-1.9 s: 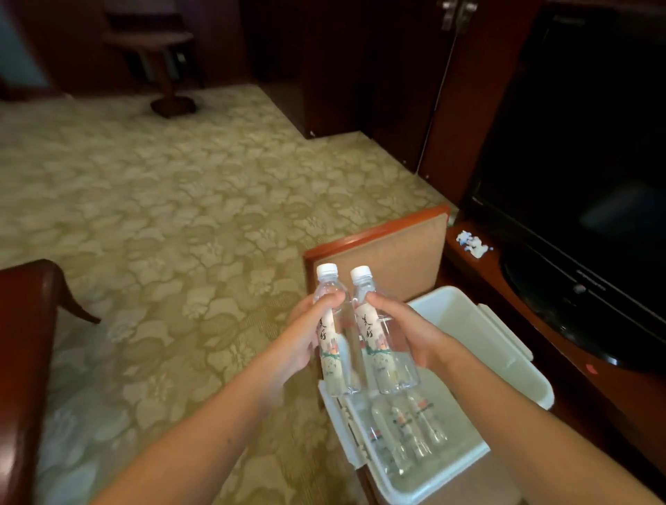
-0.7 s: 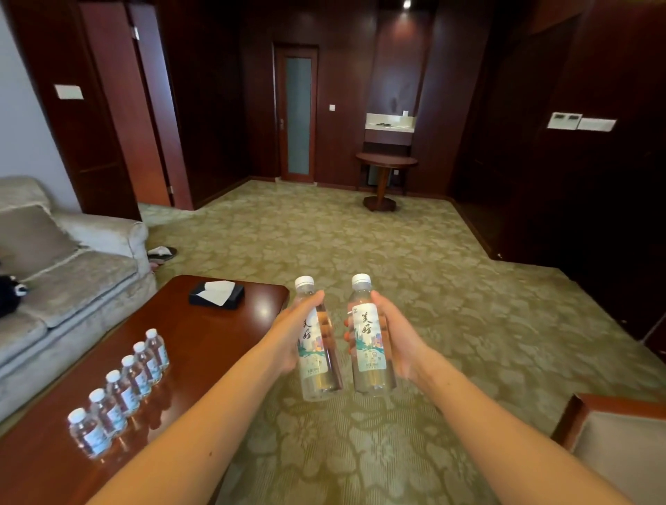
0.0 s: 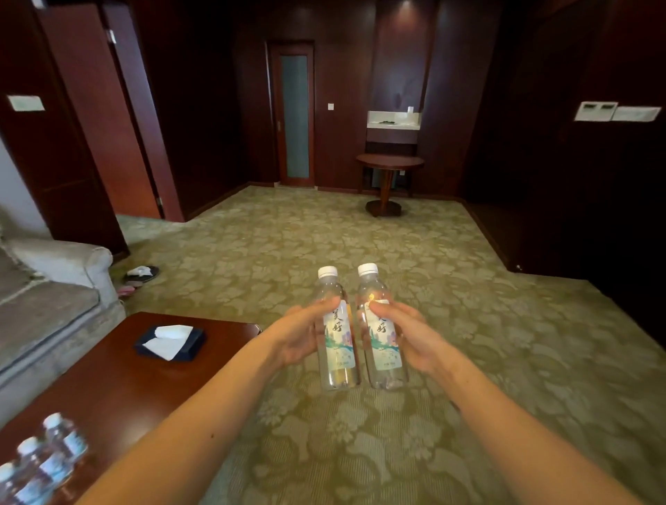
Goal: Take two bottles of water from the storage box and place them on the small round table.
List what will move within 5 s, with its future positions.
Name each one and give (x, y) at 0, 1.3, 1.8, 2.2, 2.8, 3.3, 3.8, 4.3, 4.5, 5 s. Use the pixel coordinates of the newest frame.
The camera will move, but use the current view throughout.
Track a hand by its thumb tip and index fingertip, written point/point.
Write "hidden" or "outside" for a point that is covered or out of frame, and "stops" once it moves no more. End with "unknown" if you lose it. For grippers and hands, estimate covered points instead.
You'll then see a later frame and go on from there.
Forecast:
clear water bottle with teal and pink label: (336, 331) (387, 183) (391, 166) (389, 152) (388, 143) (384, 140) (382, 136) (382, 132) (381, 132) (383, 139)
clear water bottle with teal and pink label: (380, 329) (403, 182) (406, 164) (401, 150) (396, 141) (391, 138) (388, 135) (387, 132) (386, 132) (387, 139)
left hand: (343, 306)/(351, 308) (390, 172)/(390, 177) (393, 158)/(392, 163) (391, 144)/(389, 148) (389, 136)/(388, 140) (386, 134)/(385, 137) (384, 132)/(384, 134) (383, 128)/(383, 129) (383, 129)/(383, 130) (384, 138)/(383, 136)
right hand: (368, 313)/(361, 309) (400, 175)/(398, 178) (404, 159)/(402, 161) (399, 144)/(398, 147) (395, 137)/(393, 138) (390, 134)/(389, 135) (387, 132)/(387, 133) (386, 129)/(385, 130) (385, 130)/(385, 130) (386, 139)/(386, 138)

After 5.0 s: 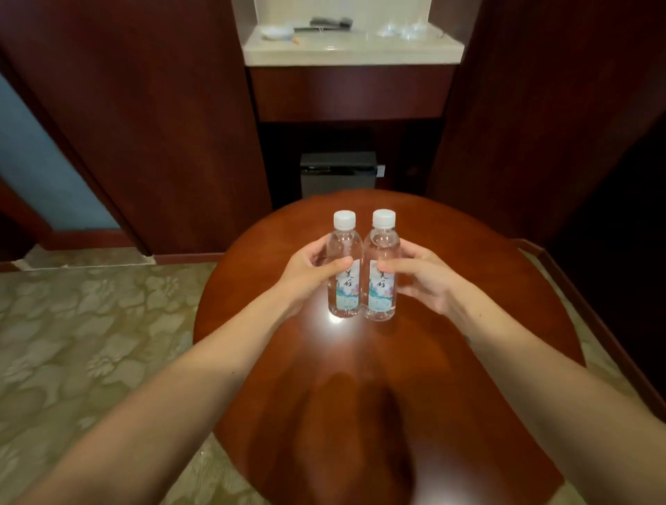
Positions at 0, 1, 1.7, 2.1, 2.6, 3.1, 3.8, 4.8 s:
clear water bottle with teal and pink label: (344, 268) (339, 248) (339, 248) (339, 250) (339, 250) (339, 250) hidden hidden
clear water bottle with teal and pink label: (382, 268) (362, 247) (363, 250) (364, 252) (364, 252) (364, 252) hidden hidden
left hand: (353, 262)/(346, 233) (340, 259)/(335, 235) (345, 271)/(322, 245) (359, 323)/(338, 289) (402, 443)/(362, 362) outside/(498, 436) unknown
right hand: (376, 269)/(370, 241) (361, 260)/(359, 235) (364, 283)/(379, 251) (379, 336)/(385, 284) (429, 455)/(433, 369) outside/(602, 500) unknown

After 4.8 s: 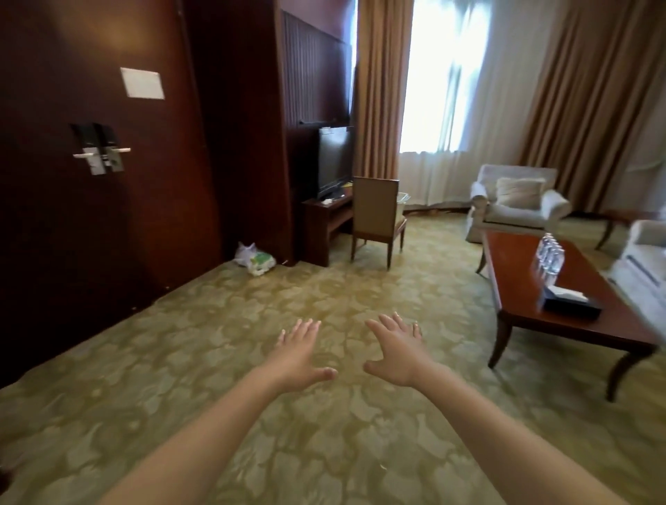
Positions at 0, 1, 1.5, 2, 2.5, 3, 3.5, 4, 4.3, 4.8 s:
left hand: (339, 367)/(317, 315) (410, 222)/(404, 205) (414, 202)/(408, 192) (421, 188)/(417, 180) (423, 176)/(417, 171) (410, 175)/(401, 171) (393, 179)/(382, 177) (391, 179)/(382, 179) (395, 179)/(387, 181) (390, 191)/(384, 195)
right hand: (363, 362)/(366, 315) (418, 223)/(424, 208) (419, 204)/(424, 194) (426, 187)/(430, 180) (426, 177)/(425, 171) (412, 175)/(409, 171) (393, 178)/(386, 175) (388, 179)/(379, 178) (391, 181)/(383, 181) (386, 194)/(378, 195)

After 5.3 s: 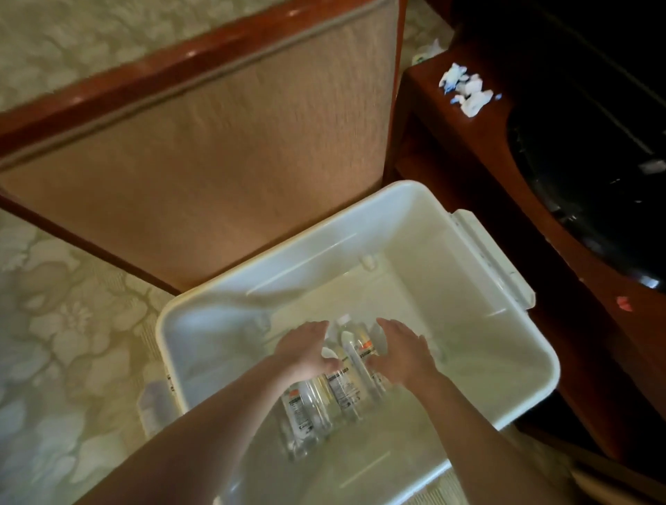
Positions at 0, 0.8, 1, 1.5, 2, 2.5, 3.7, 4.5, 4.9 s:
clear water bottle with blue and white label: (343, 383) (344, 377) (342, 375) (341, 360) (298, 389) outside hidden hidden hidden
clear water bottle with blue and white label: (366, 359) (364, 354) (364, 355) (369, 349) (351, 376) outside hidden hidden outside
left hand: (343, 362)/(328, 317) (345, 367)/(328, 329) (347, 369)/(331, 326) (353, 349)/(332, 302) (286, 321)/(296, 318) outside unknown
right hand: (367, 354)/(379, 316) (349, 363)/(360, 331) (351, 364)/(358, 337) (358, 338)/(355, 343) (340, 347)/(321, 356) outside unknown

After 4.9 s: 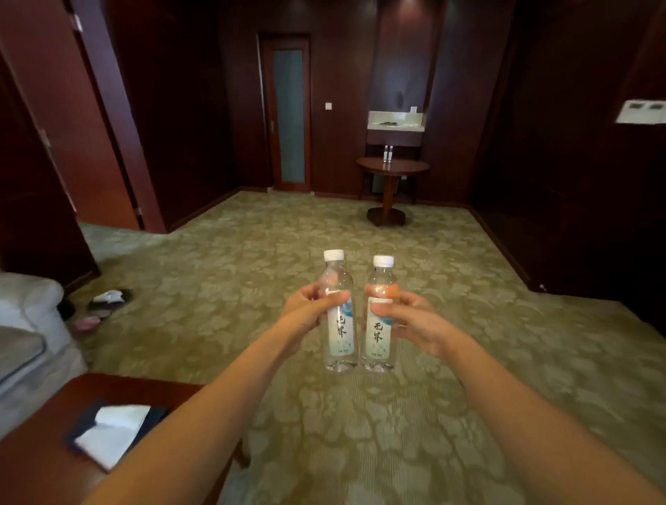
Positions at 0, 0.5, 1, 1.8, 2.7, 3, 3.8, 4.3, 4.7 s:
clear water bottle with blue and white label: (337, 312) (363, 230) (384, 183) (396, 157) (407, 144) (408, 141) (409, 138) (404, 143) (400, 150)
clear water bottle with blue and white label: (380, 314) (388, 232) (402, 181) (407, 157) (414, 143) (415, 142) (415, 139) (409, 143) (405, 150)
left hand: (349, 301)/(342, 293) (370, 228)/(367, 222) (389, 177)/(386, 174) (399, 154)/(396, 150) (409, 140)/(406, 139) (411, 137)/(408, 137) (411, 137)/(410, 135) (405, 143)/(403, 140) (401, 150)/(399, 148)
right hand: (369, 311)/(366, 294) (383, 233)/(385, 222) (399, 180)/(400, 176) (405, 156)/(407, 154) (413, 141)/(414, 141) (414, 140)/(415, 140) (414, 138)/(414, 137) (408, 143)/(409, 142) (404, 151)/(405, 149)

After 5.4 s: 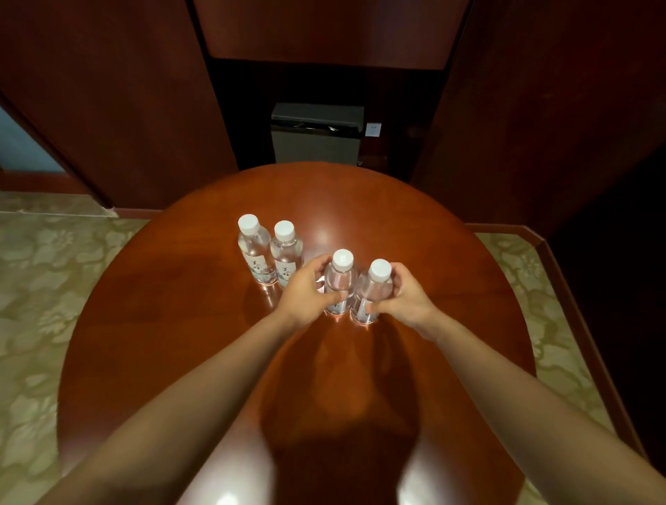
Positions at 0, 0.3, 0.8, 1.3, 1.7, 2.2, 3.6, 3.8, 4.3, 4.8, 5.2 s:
clear water bottle with blue and white label: (338, 283) (339, 285) (338, 285) (328, 272) (323, 266) (318, 257) (338, 482) (338, 482) hidden hidden hidden
clear water bottle with blue and white label: (370, 293) (372, 299) (372, 306) (359, 282) (353, 268) (349, 260) (395, 479) (395, 479) hidden hidden hidden
left hand: (348, 301)/(337, 259) (349, 300)/(327, 265) (343, 323)/(329, 286) (336, 314)/(338, 289) (335, 311)/(330, 292) (336, 306)/(329, 282) outside outside unknown
right hand: (368, 313)/(377, 275) (366, 316)/(375, 281) (365, 311)/(376, 278) (353, 288)/(360, 256) (349, 275)/(358, 241) (345, 275)/(356, 240) outside outside unknown

